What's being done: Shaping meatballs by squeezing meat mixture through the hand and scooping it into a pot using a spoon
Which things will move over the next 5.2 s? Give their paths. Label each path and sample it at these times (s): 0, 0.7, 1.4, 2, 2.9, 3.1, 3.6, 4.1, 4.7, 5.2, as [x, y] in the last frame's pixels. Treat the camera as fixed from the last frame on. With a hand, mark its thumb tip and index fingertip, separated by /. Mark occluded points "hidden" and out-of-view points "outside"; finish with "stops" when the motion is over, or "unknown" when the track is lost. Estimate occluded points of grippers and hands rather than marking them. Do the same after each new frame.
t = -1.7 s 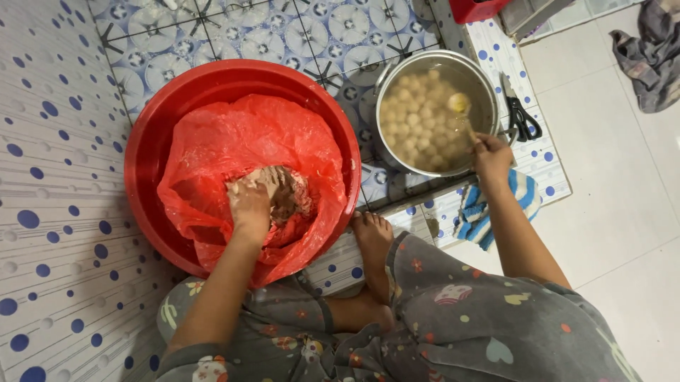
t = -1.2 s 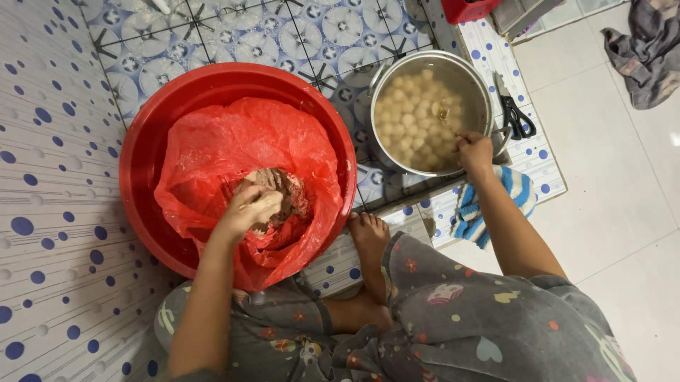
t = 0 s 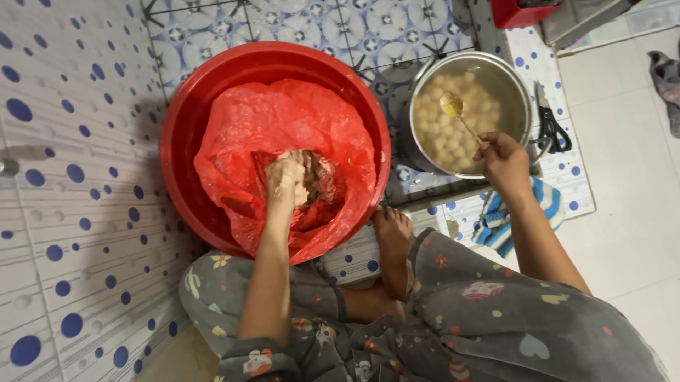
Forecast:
gold metal spoon: [462, 121] [448, 125] [441, 123] [438, 123] [394, 133] [359, 148] [323, 183] [358, 171] [472, 106] [414, 120]
handful of meat paste: [291, 176] [289, 188] [293, 194] [295, 194] [290, 189] [293, 186] [305, 195] [297, 182] [271, 171] [294, 171]
pale meatball: hidden [285, 182] [289, 189] [291, 190] hidden hidden [298, 182] [338, 158] hidden hidden
left hand: [293, 159]/[298, 175] [299, 185]/[296, 180] [317, 184]/[303, 195] [315, 184]/[304, 188] [293, 176]/[304, 186] [321, 179]/[310, 166] [328, 179]/[318, 176] [309, 172]/[308, 169] [279, 171]/[279, 170] [304, 162]/[305, 156]
right hand: [487, 146]/[481, 139] [471, 149]/[468, 142] [466, 145]/[461, 140] [464, 145]/[459, 140] [428, 159]/[422, 151] [405, 171]/[391, 162] [363, 199]/[346, 190] [395, 188]/[384, 182] [482, 134]/[477, 126] [434, 149]/[433, 140]

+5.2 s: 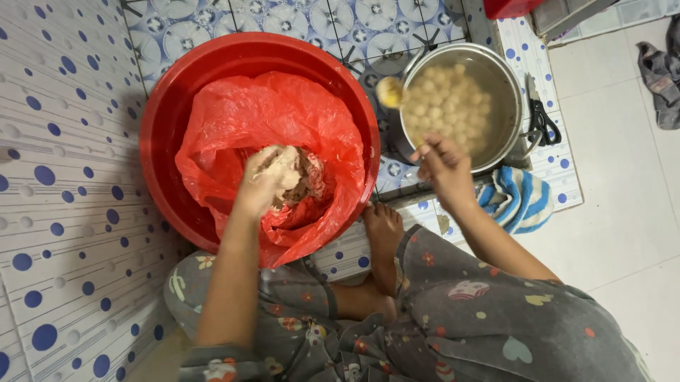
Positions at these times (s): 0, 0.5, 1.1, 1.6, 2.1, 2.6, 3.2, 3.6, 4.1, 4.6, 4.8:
gold metal spoon: [403, 115] [359, 159] [365, 164] [367, 165] [365, 166] [364, 166] [316, 168] [310, 182] [366, 159] [445, 133] [417, 126]
handful of meat paste: [278, 170] [284, 178] [280, 181] [277, 179] [282, 187] [283, 195] [286, 187] [293, 191] [287, 182] [279, 177] [280, 177]
pale meatball: hidden [278, 170] [278, 177] [281, 178] [285, 179] [283, 185] [289, 181] [294, 178] [347, 143] [423, 138] hidden
left hand: [288, 161]/[290, 154] [299, 164]/[282, 160] [302, 175]/[293, 177] [289, 165]/[285, 167] [310, 178]/[292, 183] [298, 175]/[290, 182] [315, 180]/[303, 175] [310, 169]/[304, 174] [301, 178]/[299, 181] [300, 173]/[291, 181] [298, 162]/[281, 182]
right hand: [424, 144]/[422, 135] [392, 186]/[384, 174] [395, 189]/[387, 180] [397, 189]/[387, 179] [395, 191]/[387, 182] [392, 192]/[385, 183] [363, 190]/[347, 181] [353, 201]/[335, 191] [403, 180]/[392, 171] [459, 159]/[455, 151] [441, 153]/[436, 146]

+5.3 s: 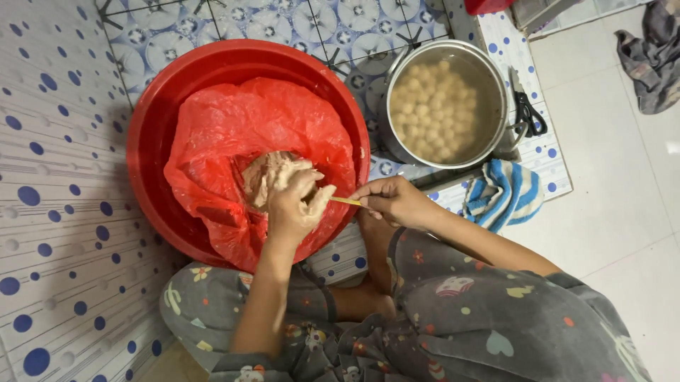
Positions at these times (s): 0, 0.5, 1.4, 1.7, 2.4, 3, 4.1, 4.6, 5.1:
gold metal spoon: [336, 198] [335, 202] [344, 186] [343, 186] [342, 187] [333, 172] [328, 189] [433, 147] [344, 192]
handful of meat paste: [291, 178] [267, 188] [254, 192] [256, 188] [253, 190] [262, 188] [281, 187] [267, 184] [277, 187]
pale meatball: hidden [261, 182] [250, 186] hidden hidden hidden [306, 180] [420, 140] hidden
left hand: [334, 189]/[321, 179] [286, 172]/[264, 162] [284, 178]/[270, 175] [278, 177]/[268, 167] [283, 180]/[267, 165] [287, 179]/[278, 178] [297, 185]/[295, 186] [288, 179]/[276, 179] [307, 185]/[286, 177]
right hand: [364, 198]/[354, 199] [371, 208]/[360, 204] [382, 198]/[372, 194] [383, 199]/[372, 194] [383, 200]/[372, 195] [371, 189]/[361, 183] [367, 199]/[357, 194] [452, 168]/[448, 162] [384, 199]/[371, 195]

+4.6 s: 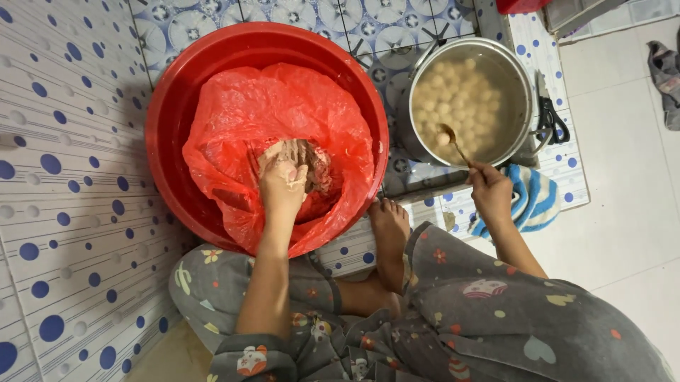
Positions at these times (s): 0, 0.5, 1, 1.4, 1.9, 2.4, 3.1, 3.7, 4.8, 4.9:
gold metal spoon: [456, 146] [364, 186] [348, 196] [355, 189] [363, 177] [362, 176] [360, 176] [358, 164] [330, 189] [335, 191]
handful of meat paste: [285, 172] [297, 175] [300, 177] [283, 178] [290, 178] [290, 179] [291, 185] [290, 187] [300, 189] [299, 189]
pale meatball: hidden hidden hidden hidden hidden [289, 173] [289, 179] [288, 180] [307, 184] [313, 184]
left hand: [306, 169]/[294, 168] [327, 176]/[307, 166] [316, 162]/[318, 164] [303, 161]/[287, 161] [312, 165]/[311, 167] [315, 170]/[302, 173] [315, 179]/[302, 172] [327, 179]/[305, 183] [321, 187]/[318, 186] [318, 187]/[316, 184]
right hand: [474, 170]/[470, 163] [404, 197]/[392, 191] [385, 203]/[374, 203] [392, 201]/[381, 198] [398, 194]/[387, 192] [397, 194]/[386, 188] [397, 193]/[385, 189] [394, 185]/[386, 179] [371, 198]/[362, 201] [375, 198]/[369, 199]

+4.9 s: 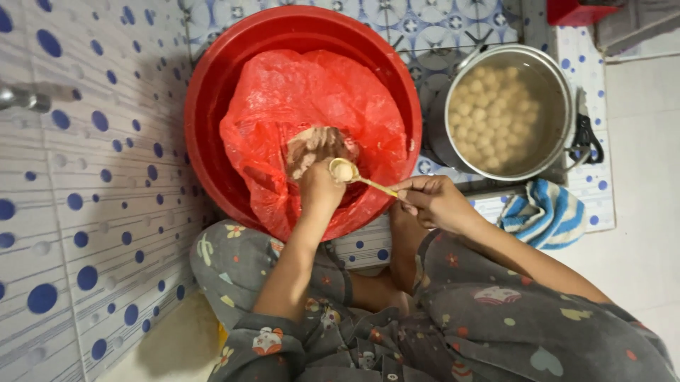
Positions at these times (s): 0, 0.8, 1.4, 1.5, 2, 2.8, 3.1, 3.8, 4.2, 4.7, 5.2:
gold metal spoon: [363, 180] [501, 130] [371, 188] [366, 184] [351, 185] [389, 152] [392, 154] [392, 155] [393, 155] [388, 155] [375, 158]
handful of meat paste: [323, 175] [313, 159] [337, 166] [330, 166] [322, 160] [329, 167] [331, 171] [328, 168] [328, 168] [331, 160] [336, 168]
left hand: [343, 176]/[341, 172] [334, 159]/[325, 164] [368, 167]/[373, 160] [359, 159]/[357, 162] [301, 136]/[317, 144] [354, 164]/[342, 160] [370, 175]/[349, 168] [360, 164]/[343, 172] [351, 168]/[342, 160] [363, 161]/[348, 149] [365, 151]/[353, 159]
right hand: [402, 192]/[397, 192] [511, 164]/[509, 155] [405, 193]/[397, 194] [405, 192]/[396, 193] [398, 200]/[382, 192] [424, 181]/[419, 171] [425, 179]/[420, 171] [424, 180]/[418, 173] [425, 179]/[418, 174] [423, 180]/[416, 172] [409, 184]/[403, 177]

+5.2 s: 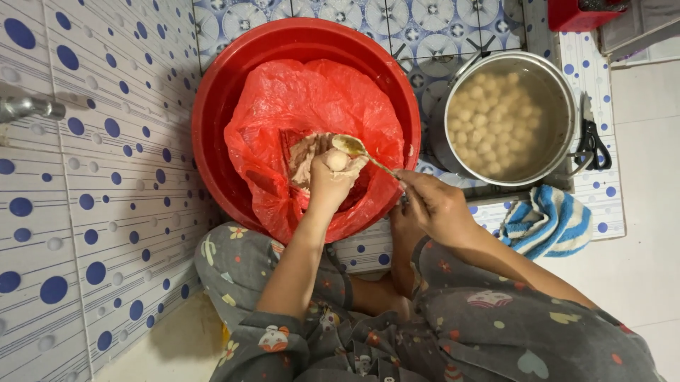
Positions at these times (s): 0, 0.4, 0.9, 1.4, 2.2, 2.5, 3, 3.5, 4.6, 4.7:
gold metal spoon: [371, 159] [370, 177] [531, 119] [541, 100] [355, 181] [351, 181] [376, 152] [408, 146] stops
handful of meat paste: [336, 170] [330, 166] [323, 160] [326, 156] [306, 159] [309, 157] [302, 131] [314, 160] [319, 171] [324, 166]
pale meatball: [336, 160] [350, 166] [523, 101] hidden hidden hidden hidden hidden hidden hidden
left hand: [364, 153]/[353, 161] [351, 165]/[347, 163] [342, 162]/[332, 167] [351, 153]/[330, 163] [313, 136]/[309, 141] [307, 129]/[320, 139] [318, 109]/[319, 121] [320, 171]/[315, 168] [327, 181]/[323, 172] [330, 185]/[326, 166]
right hand: [403, 184]/[398, 178] [406, 191]/[399, 190] [538, 144]/[537, 141] [543, 132]/[539, 126] [385, 199]/[375, 194] [384, 199]/[373, 191] [420, 173]/[405, 165] [439, 176]/[430, 163] stops

